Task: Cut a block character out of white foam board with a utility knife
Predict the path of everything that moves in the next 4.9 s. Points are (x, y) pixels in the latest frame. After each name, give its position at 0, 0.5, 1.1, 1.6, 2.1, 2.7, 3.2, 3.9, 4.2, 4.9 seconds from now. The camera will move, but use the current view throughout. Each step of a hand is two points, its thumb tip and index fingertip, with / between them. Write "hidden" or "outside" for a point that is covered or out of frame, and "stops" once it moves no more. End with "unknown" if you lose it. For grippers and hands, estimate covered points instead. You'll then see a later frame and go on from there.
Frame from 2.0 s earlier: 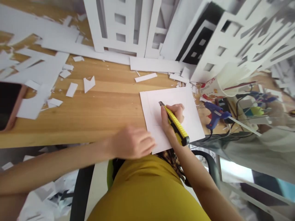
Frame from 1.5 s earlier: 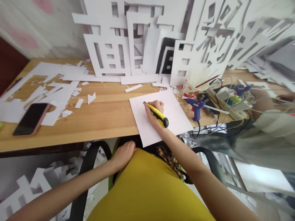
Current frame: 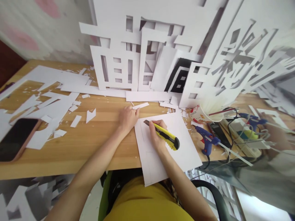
yellow and black utility knife: (164, 134) (155, 129) (153, 130) (157, 129) (160, 141) (162, 148) (162, 150) (161, 154) (161, 157) (193, 163)
white foam board with pencilled character outline: (166, 144) (166, 144) (166, 144) (166, 144) (166, 144) (166, 144) (166, 144) (166, 144) (166, 144) (158, 128)
left hand: (139, 109)/(136, 114) (139, 109)/(137, 117) (139, 108)/(137, 118) (137, 109)/(136, 118) (137, 110)/(137, 116) (137, 111)/(137, 116) (137, 112)/(137, 117) (147, 115)/(138, 121) (147, 115)/(138, 122) unknown
right hand: (149, 122)/(149, 124) (144, 118)/(145, 120) (142, 118)/(143, 119) (142, 123)/(145, 129) (143, 133)/(147, 139) (144, 138)/(148, 143) (143, 139)/(149, 143) (145, 139)/(148, 143) (146, 140)/(147, 143) (182, 145)/(181, 149)

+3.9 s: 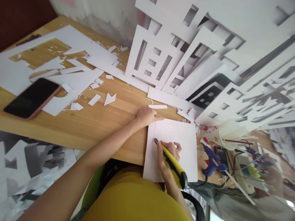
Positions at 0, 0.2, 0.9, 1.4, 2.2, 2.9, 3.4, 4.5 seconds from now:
yellow and black utility knife: (172, 163) (173, 167) (209, 187) (189, 164) (168, 142) (166, 141) stops
white foam board with pencilled character outline: (171, 149) (171, 149) (171, 134) (170, 122) (167, 119) (161, 113) stops
right hand: (159, 143)/(159, 146) (161, 145)/(160, 148) (202, 165)/(196, 167) unknown

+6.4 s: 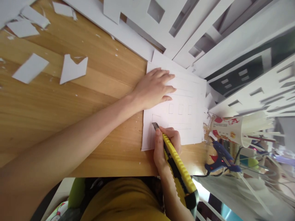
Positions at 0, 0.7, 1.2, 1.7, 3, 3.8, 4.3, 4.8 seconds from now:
yellow and black utility knife: (177, 165) (181, 165) (178, 155) (177, 153) hidden (180, 161) (181, 169) (183, 169)
right hand: (157, 131)/(157, 130) (162, 132)/(163, 132) (159, 125)/(159, 123) (158, 121)/(158, 119) unknown

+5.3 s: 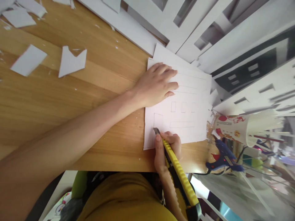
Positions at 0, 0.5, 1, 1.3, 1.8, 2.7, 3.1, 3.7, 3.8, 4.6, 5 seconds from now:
yellow and black utility knife: (178, 174) (177, 179) (176, 188) (175, 194) (176, 182) (178, 162) (175, 158) (178, 168) (185, 184) (175, 195) (172, 191)
white foam board with pencilled character outline: (178, 99) (178, 99) (178, 99) (178, 99) (178, 99) (178, 99) (185, 110) (195, 116) (208, 123) outside outside
left hand: (173, 92)/(176, 90) (174, 92)/(174, 87) (173, 93)/(173, 87) (175, 92)/(173, 88) (172, 94)/(176, 89) (172, 93)/(175, 89) (167, 73)/(168, 70) (172, 72)/(162, 82) (188, 69)/(175, 83) unknown
right hand: (159, 136)/(158, 138) (158, 143)/(158, 144) (157, 151)/(156, 151) (156, 155)/(156, 157) unknown

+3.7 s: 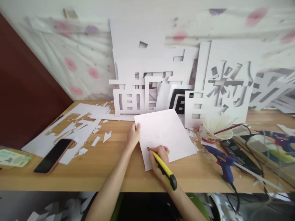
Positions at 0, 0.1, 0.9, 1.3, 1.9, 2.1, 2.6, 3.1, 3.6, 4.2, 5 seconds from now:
yellow and black utility knife: (164, 168) (169, 176) (161, 181) (161, 182) (159, 176) (158, 174) (158, 178) (157, 178) (156, 177) (161, 182) (198, 197)
white foam board with pencilled character outline: (164, 135) (163, 134) (179, 133) (176, 133) (166, 134) (162, 136) (167, 134) (166, 134) (163, 132) (160, 144) (168, 144)
left hand: (139, 123)/(140, 128) (137, 122)/(139, 126) (142, 131)/(137, 140) (142, 133)/(136, 142) (140, 152)/(140, 151) (139, 152)/(140, 151) (138, 154)/(139, 152) (137, 153)/(139, 152) (139, 154)/(138, 156) (140, 154)/(138, 161) (148, 144)/(142, 155)
right hand: (152, 152)/(151, 151) (155, 155)/(154, 154) (151, 157)/(148, 156) (150, 159)/(147, 157) (149, 159)/(147, 158) (148, 159)/(146, 159) (148, 161)/(146, 160) (146, 161)/(145, 159) (147, 160)/(146, 158) (152, 161)/(152, 159) (172, 167)/(173, 170)

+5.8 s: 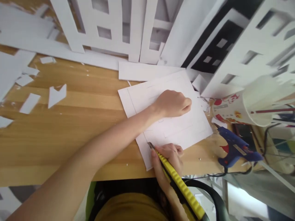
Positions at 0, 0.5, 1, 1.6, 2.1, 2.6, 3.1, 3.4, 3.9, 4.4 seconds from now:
yellow and black utility knife: (179, 184) (168, 181) (169, 179) (169, 183) (173, 189) (177, 199) (181, 210) (187, 205) (177, 183) (177, 182)
left hand: (188, 104)/(180, 109) (185, 103)/(180, 109) (183, 104)/(183, 107) stops
right hand: (154, 150)/(155, 151) (154, 153)/(152, 152) (153, 151)/(153, 153) (155, 156)/(153, 157) (156, 162)/(156, 163) (159, 167)/(159, 171) (161, 172)/(162, 179) (165, 176)/(166, 180) (155, 153)/(155, 154) (154, 152)/(153, 152)

